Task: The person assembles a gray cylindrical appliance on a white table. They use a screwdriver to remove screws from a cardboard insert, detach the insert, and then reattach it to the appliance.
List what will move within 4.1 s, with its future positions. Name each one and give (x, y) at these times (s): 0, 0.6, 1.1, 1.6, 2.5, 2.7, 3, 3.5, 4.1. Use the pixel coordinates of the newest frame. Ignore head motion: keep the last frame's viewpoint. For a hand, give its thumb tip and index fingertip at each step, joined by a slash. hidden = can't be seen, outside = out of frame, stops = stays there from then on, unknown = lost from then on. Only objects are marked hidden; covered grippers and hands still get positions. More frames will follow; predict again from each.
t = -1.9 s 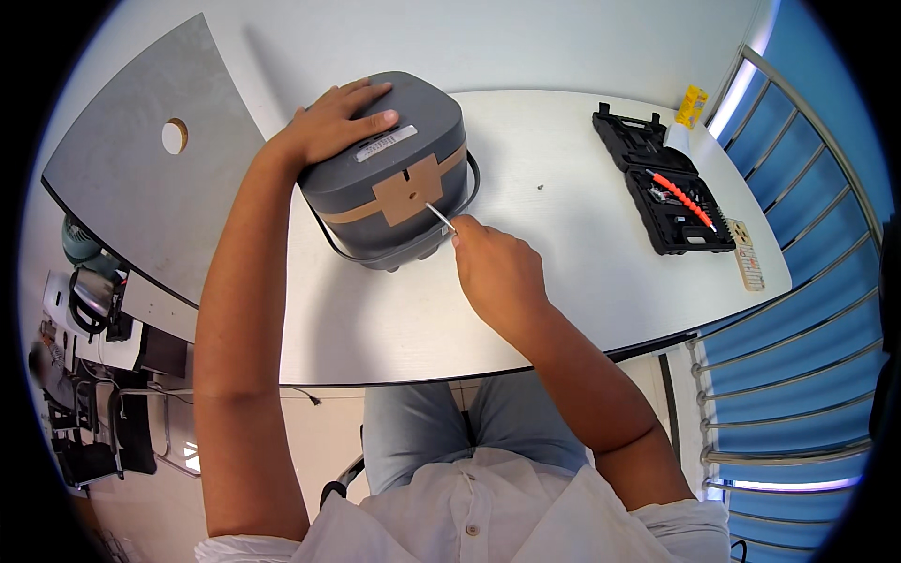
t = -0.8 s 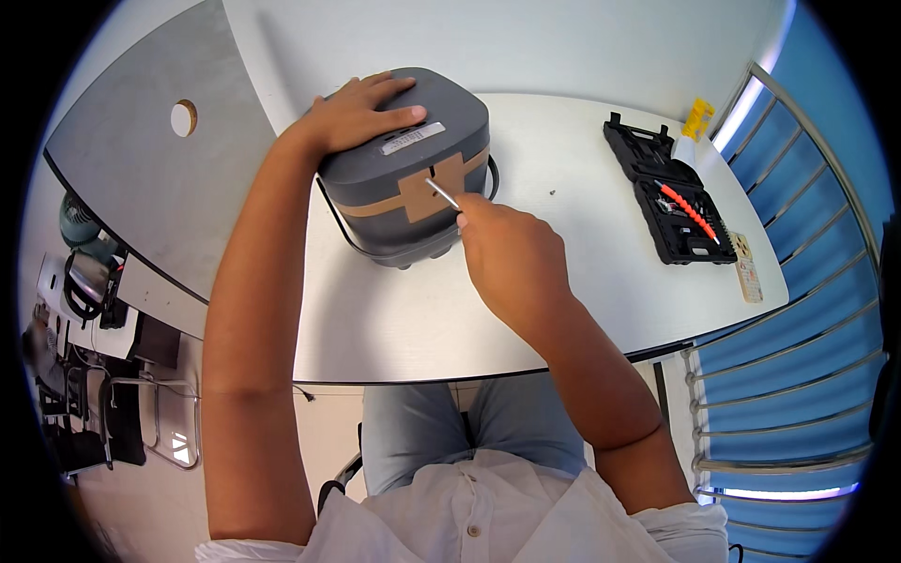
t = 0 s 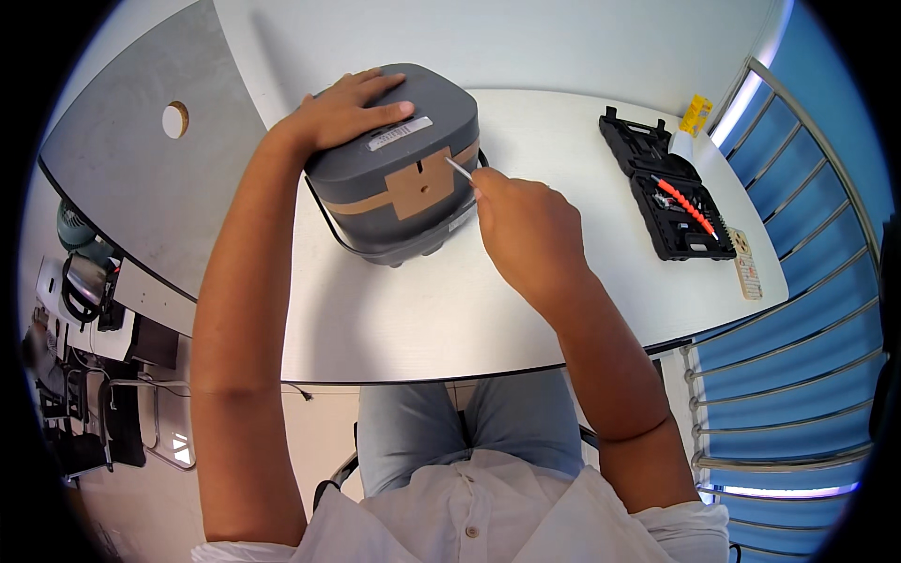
gray rice cooker with tan trim: (397, 162) (395, 160) (384, 164) (407, 161) (437, 137) (436, 136) (448, 139) (444, 142) (434, 144)
black-handled screwdriver: (469, 176) (514, 139) (504, 163) (514, 172) (560, 157) (550, 164) (572, 176) (564, 173) (515, 164)
left hand: (409, 110)/(393, 79) (407, 109)/(391, 81) (280, 179)/(300, 163) (320, 179)/(333, 177) (363, 175)/(349, 156) (368, 178)/(362, 157) (378, 175)/(351, 146) (376, 174)/(342, 151) (344, 156)/(374, 139)
right hand: (489, 202)/(489, 200) (500, 151)/(503, 162) (492, 165)/(484, 152) (492, 176)/(515, 148) (535, 152)/(543, 127) (532, 150)/(533, 126) (565, 144)/(568, 129) (552, 140)/(549, 120) (443, 181)/(499, 109)

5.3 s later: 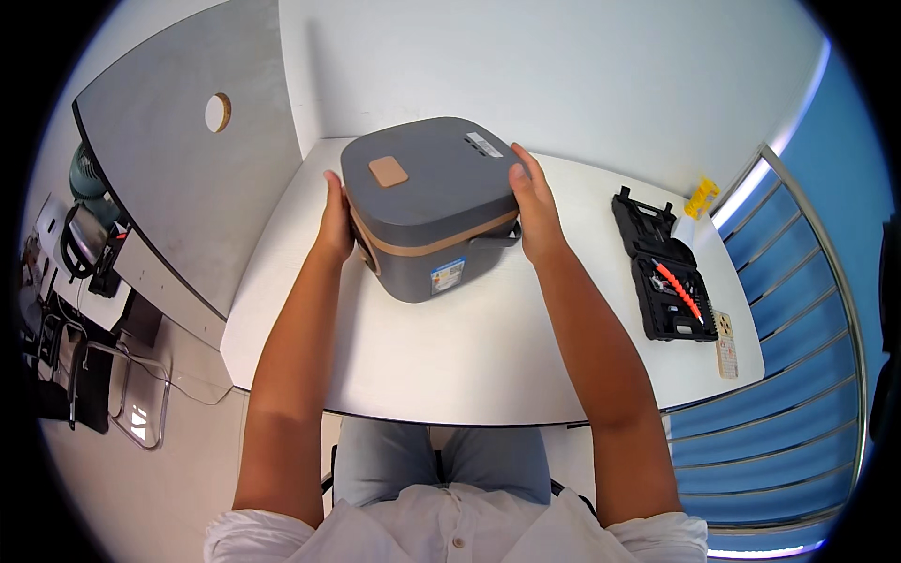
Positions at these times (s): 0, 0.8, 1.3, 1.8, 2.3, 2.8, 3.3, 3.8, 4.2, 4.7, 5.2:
gray rice cooker with tan trim: (431, 207) (436, 204) (441, 213) (433, 210) (431, 224) (428, 232) (378, 218) (381, 220) (376, 224) stops
right hand: (512, 161)/(514, 149) (520, 175)/(507, 141) (497, 242)/(509, 154) (397, 257)/(432, 185) (384, 263)/(426, 194) (541, 170)/(534, 150) (443, 219)/(472, 170) (400, 257)/(462, 167) (394, 256)/(464, 178) (406, 262)/(467, 174) (407, 281)/(468, 178)

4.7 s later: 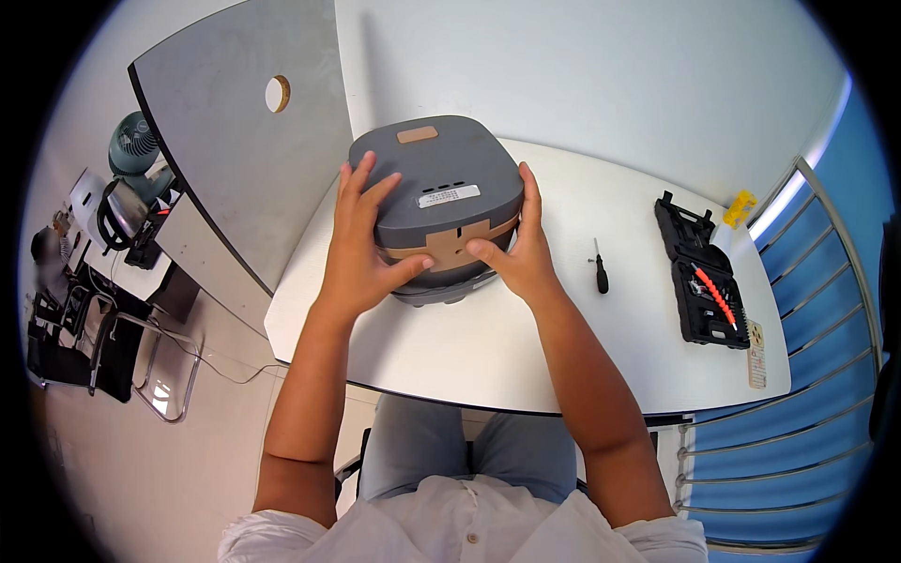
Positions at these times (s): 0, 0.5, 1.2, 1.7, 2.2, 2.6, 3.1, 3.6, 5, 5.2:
left hand: (436, 262)/(398, 173) (439, 267)/(392, 190) (440, 264)/(397, 199) (424, 245)/(394, 200) (444, 266)/(389, 197) (439, 256)/(390, 199) (436, 239)/(390, 198) (429, 230)/(393, 198) (440, 247)/(336, 175) (452, 271)/(347, 198)
right hand: (466, 244)/(525, 166) (463, 264)/(527, 169) (463, 262)/(519, 173) (459, 252)/(523, 175) (459, 252)/(518, 176) (470, 242)/(518, 174) (470, 234)/(514, 175) (468, 225)/(512, 176) (454, 238)/(475, 161) (458, 234)/(465, 171)

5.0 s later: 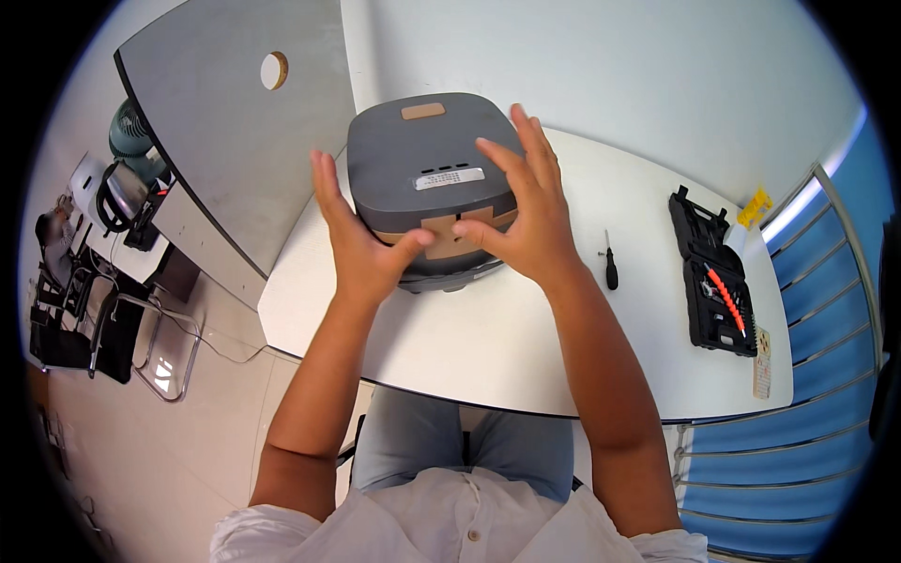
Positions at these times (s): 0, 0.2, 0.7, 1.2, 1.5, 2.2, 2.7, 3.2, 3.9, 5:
black-handled screwdriver: (610, 262) (610, 262) (610, 262) (610, 262) (617, 256) (632, 244) (498, 283) (490, 268) (492, 286) (496, 267)
left hand: (439, 235)/(329, 156) (452, 262)/(342, 180) (450, 264)/(344, 188) (447, 260)/(344, 190) (445, 259)/(347, 192) (383, 125)/(344, 79) (416, 109)/(393, 104) (375, 79)/(373, 117) (378, 84)/(377, 118) (387, 90)/(379, 118)
right hand: (455, 225)/(481, 143) (459, 222)/(470, 153) (462, 215)/(477, 155) (449, 205)/(477, 141) (507, 210)/(531, 151) (631, 258)/(631, 246) (502, 304)/(501, 282) (509, 303)/(507, 287) (489, 302)/(489, 285) (515, 294)/(514, 283)

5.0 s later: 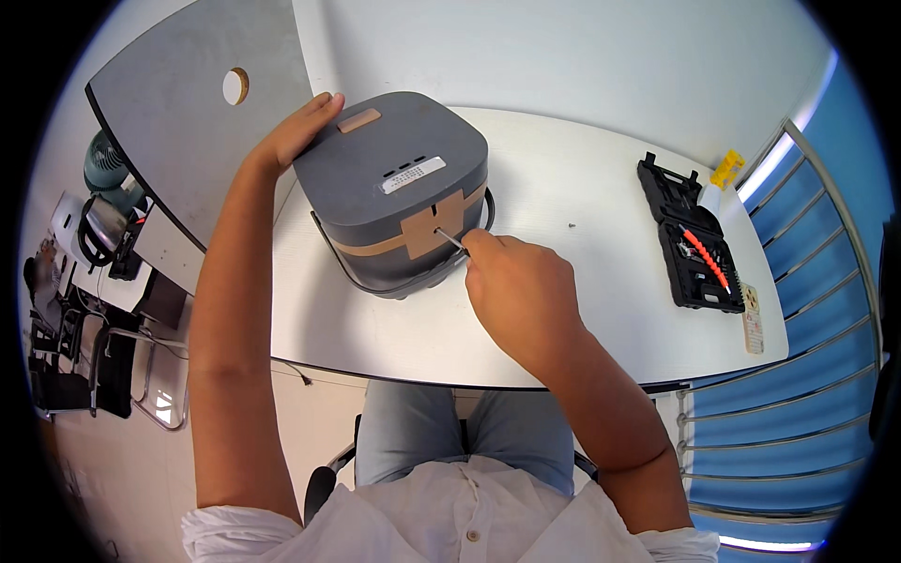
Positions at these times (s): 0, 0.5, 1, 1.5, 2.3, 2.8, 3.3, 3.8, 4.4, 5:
gray rice cooker with tan trim: (396, 193) (392, 192) (387, 191) (386, 190) (373, 189) (371, 190) (371, 189) (371, 190) (376, 193) (381, 191)
black-handled screwdriver: (459, 245) (463, 264) (456, 264) (486, 246) (485, 249) (479, 255) (482, 257) (487, 252) (477, 248) (486, 244)
right hand: (484, 271)/(481, 260) (462, 276)/(463, 261) (450, 277)/(452, 258) (480, 261)/(476, 247) (483, 258)/(483, 261) (480, 265)/(484, 265) (484, 265)/(489, 269) (492, 262)/(499, 263) (504, 269)/(505, 268) (492, 253)/(485, 257)

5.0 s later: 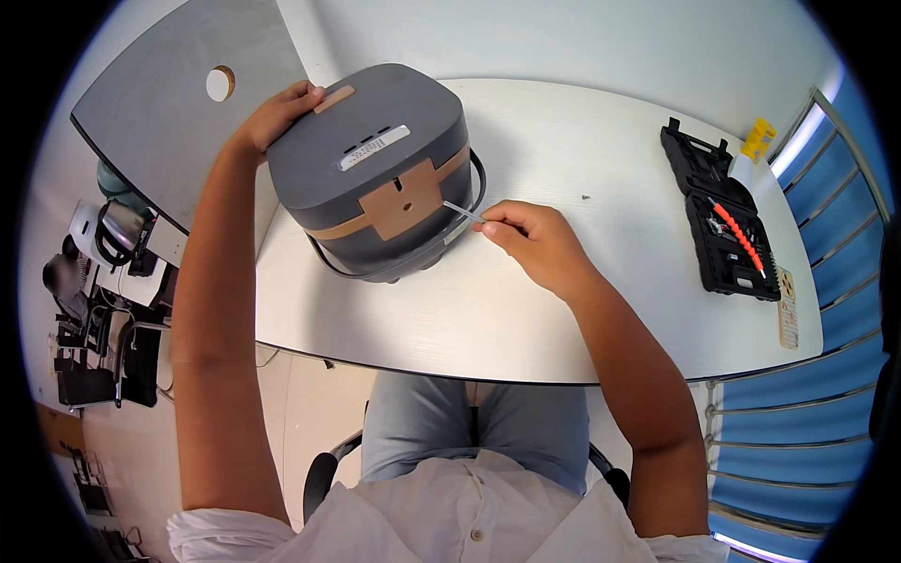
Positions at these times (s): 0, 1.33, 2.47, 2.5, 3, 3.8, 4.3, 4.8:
gray rice cooker with tan trim: (372, 170) (362, 174) (352, 181) (352, 180) (373, 172) (380, 170) (354, 177) (344, 188)
black-handled screwdriver: (480, 220) (573, 180) stops
thin dark metal tool: hidden hidden (658, 195) (641, 198) (486, 209) (483, 221) hidden hidden
left hand: (324, 87)/(325, 106) (303, 93)/(319, 107) (295, 96)/(311, 105) (298, 95)/(312, 105) (318, 87)/(329, 104) (317, 85)/(329, 98) (301, 92)/(312, 112) (288, 97)/(300, 118)
right hand: (486, 229)/(480, 234) (710, 216)/(705, 212) (665, 212)/(668, 201) (650, 216)/(652, 204) (482, 214)/(487, 207) (473, 231)/(481, 219) (725, 217)/(723, 217) (731, 240)/(734, 231)

